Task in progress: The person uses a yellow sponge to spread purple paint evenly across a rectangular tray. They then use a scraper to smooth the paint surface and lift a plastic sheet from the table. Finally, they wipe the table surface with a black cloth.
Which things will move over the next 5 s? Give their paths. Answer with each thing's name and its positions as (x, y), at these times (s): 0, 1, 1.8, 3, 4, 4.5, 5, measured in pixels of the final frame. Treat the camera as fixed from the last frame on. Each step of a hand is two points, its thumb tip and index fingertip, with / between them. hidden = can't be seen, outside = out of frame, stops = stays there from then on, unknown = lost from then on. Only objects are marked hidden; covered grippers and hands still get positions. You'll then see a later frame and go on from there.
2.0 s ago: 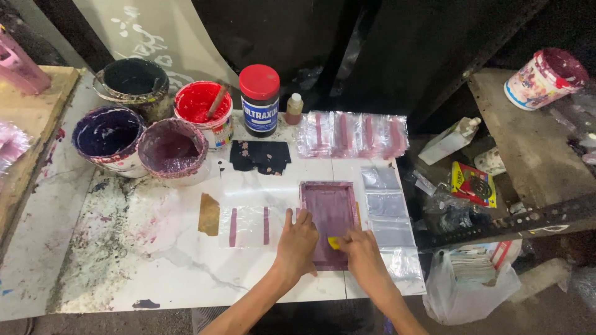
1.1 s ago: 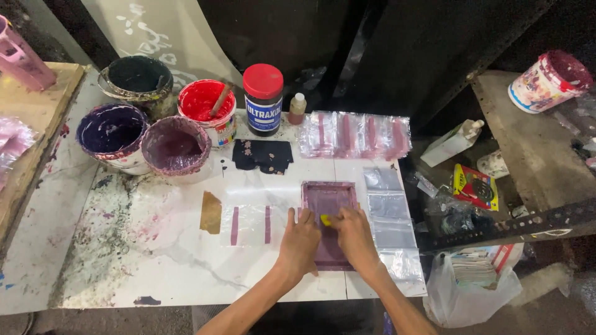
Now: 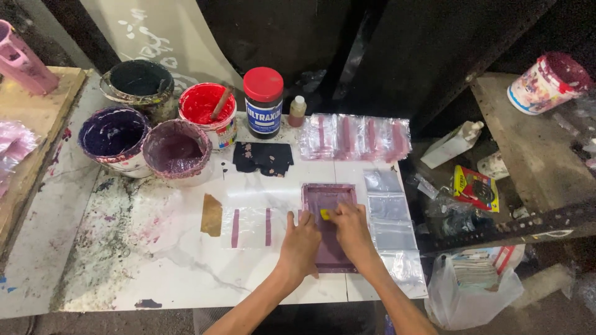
yellow sponge squeegee: (326, 214) (330, 193) (184, 189) stops
purple rectangular tray: (332, 228) (334, 228) (334, 229) (332, 229) (332, 229) (330, 222) (245, 231)
left hand: (316, 277)/(307, 237) (317, 277)/(308, 232) (283, 238)/(301, 218) (281, 238)/(284, 245) (285, 230)/(289, 232) (304, 223)/(305, 207) (221, 220)/(215, 218)
right hand: (337, 218)/(325, 214) (336, 189)/(330, 202) (370, 224)/(371, 209) (357, 247)/(363, 225) (357, 244)/(364, 223) (353, 237)/(354, 223) (265, 250)/(265, 237)

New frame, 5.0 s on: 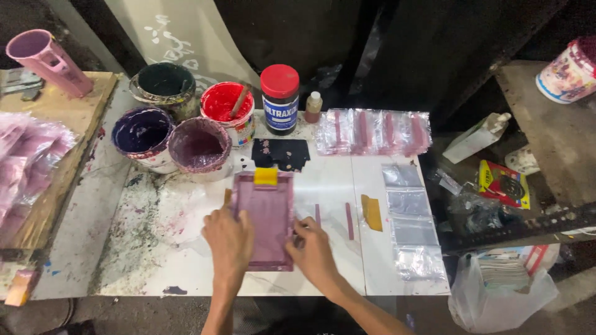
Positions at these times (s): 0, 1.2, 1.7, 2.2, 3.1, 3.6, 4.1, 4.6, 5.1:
purple rectangular tray: (264, 221) (196, 228) (199, 221) stops
clear plastic sheet with purple stripes: (321, 220) (321, 220) (321, 220) (321, 220) (321, 220) (318, 215) (313, 215) (308, 215) (304, 213)
left hand: (241, 212)/(236, 211) (195, 212)/(182, 200) (260, 206)/(264, 179) (273, 213)/(279, 193) (269, 216)/(276, 199) (322, 207)/(342, 186) (327, 203)/(346, 187) (289, 203)/(308, 183) (255, 201)/(271, 187)
right hand: (284, 242)/(284, 229) (245, 227)/(239, 216) unknown

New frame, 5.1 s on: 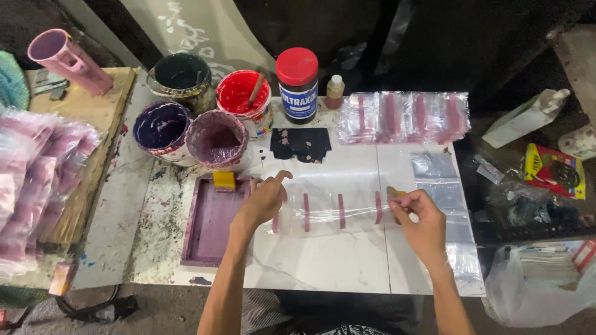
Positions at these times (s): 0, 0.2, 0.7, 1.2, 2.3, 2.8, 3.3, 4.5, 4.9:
clear plastic sheet with purple stripes: (324, 212) (330, 212) (334, 216) (359, 188) (412, 110) (400, 118) stops
black cloth: (300, 144) (300, 144) (300, 144) (300, 144) (300, 144) (300, 144) (300, 144) (355, 213) (343, 189)
left hand: (275, 196)/(290, 182) (274, 199)/(284, 183) (276, 210)/(277, 185) (300, 179)/(294, 159) (357, 100)/(354, 88) (330, 116)/(323, 105) (279, 146)/(281, 131) (355, 227)/(366, 205) (354, 218)/(369, 202)
right hand: (393, 207)/(404, 208) (397, 206)/(407, 207) (401, 219)/(407, 216) (434, 197)/(433, 193) (481, 104)/(484, 99) (515, 99)/(518, 93) (358, 180)/(355, 175) (406, 232)/(401, 225) (410, 230)/(406, 222)

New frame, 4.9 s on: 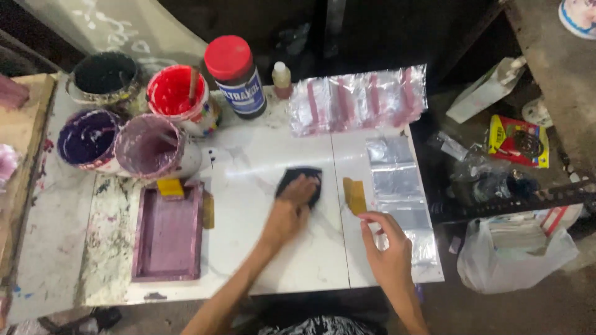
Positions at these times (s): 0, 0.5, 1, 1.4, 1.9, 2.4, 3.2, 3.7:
black cloth: (299, 188) (281, 205) (291, 244) (293, 254) (273, 207) (258, 197) (242, 248) (238, 236)
left hand: (313, 217)/(326, 199) (295, 228)/(301, 206) (296, 260)/(304, 232) (304, 265)/(306, 234) (304, 224)/(290, 195) (233, 222)/(234, 200) (174, 221)/(166, 196) (170, 219)/(161, 197)
right hand: (363, 228)/(359, 220) (354, 231)/(350, 224) (329, 238)/(323, 230) (319, 238)/(311, 232) (318, 234)/(314, 229) (259, 209)/(255, 184) (222, 261)/(217, 248) (227, 238)/(208, 227)

